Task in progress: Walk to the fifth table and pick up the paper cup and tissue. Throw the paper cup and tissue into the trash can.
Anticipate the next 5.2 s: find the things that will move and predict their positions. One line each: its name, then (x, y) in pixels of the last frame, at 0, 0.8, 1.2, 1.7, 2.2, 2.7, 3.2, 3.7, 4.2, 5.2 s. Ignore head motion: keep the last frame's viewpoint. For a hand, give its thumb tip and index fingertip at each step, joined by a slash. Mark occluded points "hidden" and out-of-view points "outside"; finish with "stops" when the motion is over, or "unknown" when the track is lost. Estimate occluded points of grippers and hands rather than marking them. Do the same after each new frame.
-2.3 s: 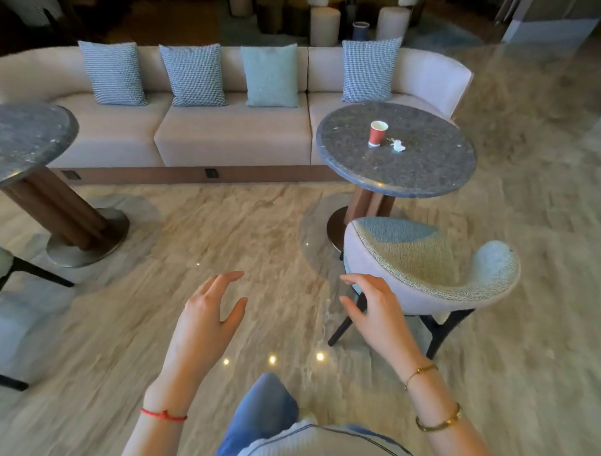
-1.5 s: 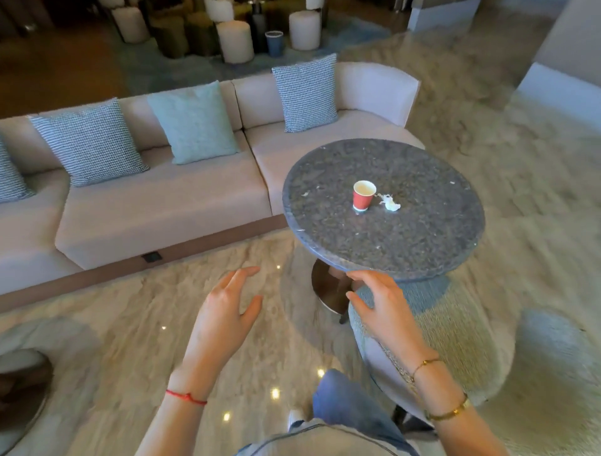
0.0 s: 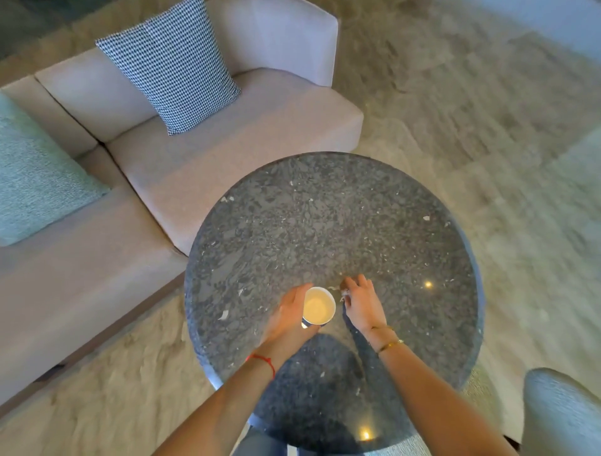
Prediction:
red paper cup: (317, 307) (293, 361) outside outside hidden hidden hidden hidden hidden hidden
crumpled white tissue: (344, 295) (380, 394) outside outside hidden hidden hidden hidden hidden hidden
left hand: (323, 325)/(311, 281) (296, 387)/(290, 328) outside/(303, 454) outside unknown
right hand: (350, 296)/(344, 290) (378, 391)/(380, 385) outside outside unknown

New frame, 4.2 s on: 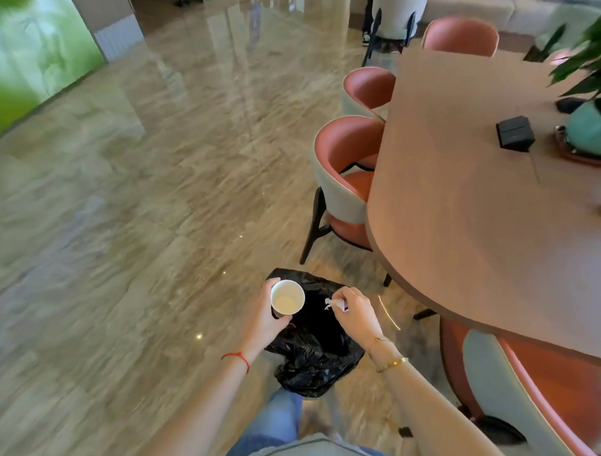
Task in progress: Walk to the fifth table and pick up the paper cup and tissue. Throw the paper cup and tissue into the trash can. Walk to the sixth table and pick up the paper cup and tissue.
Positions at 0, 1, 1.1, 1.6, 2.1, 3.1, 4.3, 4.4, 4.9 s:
left hand: (294, 317)/(282, 283) (301, 273)/(311, 258) (318, 280)/(329, 266) outside outside unknown
right hand: (337, 302)/(334, 301) (368, 311)/(376, 296) (386, 336)/(395, 320) outside unknown

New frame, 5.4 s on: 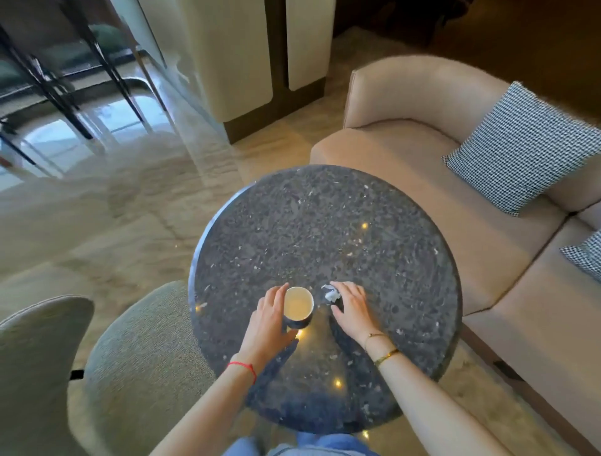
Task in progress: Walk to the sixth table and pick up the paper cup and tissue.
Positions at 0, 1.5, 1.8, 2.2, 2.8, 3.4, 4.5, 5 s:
red paper cup: (298, 307) (275, 328) (264, 401) outside hidden hidden hidden hidden
crumpled white tissue: (332, 294) (359, 365) outside outside hidden hidden hidden hidden
left hand: (300, 330)/(287, 283) (276, 358)/(272, 306) (252, 450)/(265, 388) outside unknown
right hand: (333, 305)/(331, 284) (363, 368)/(361, 371) outside outside unknown

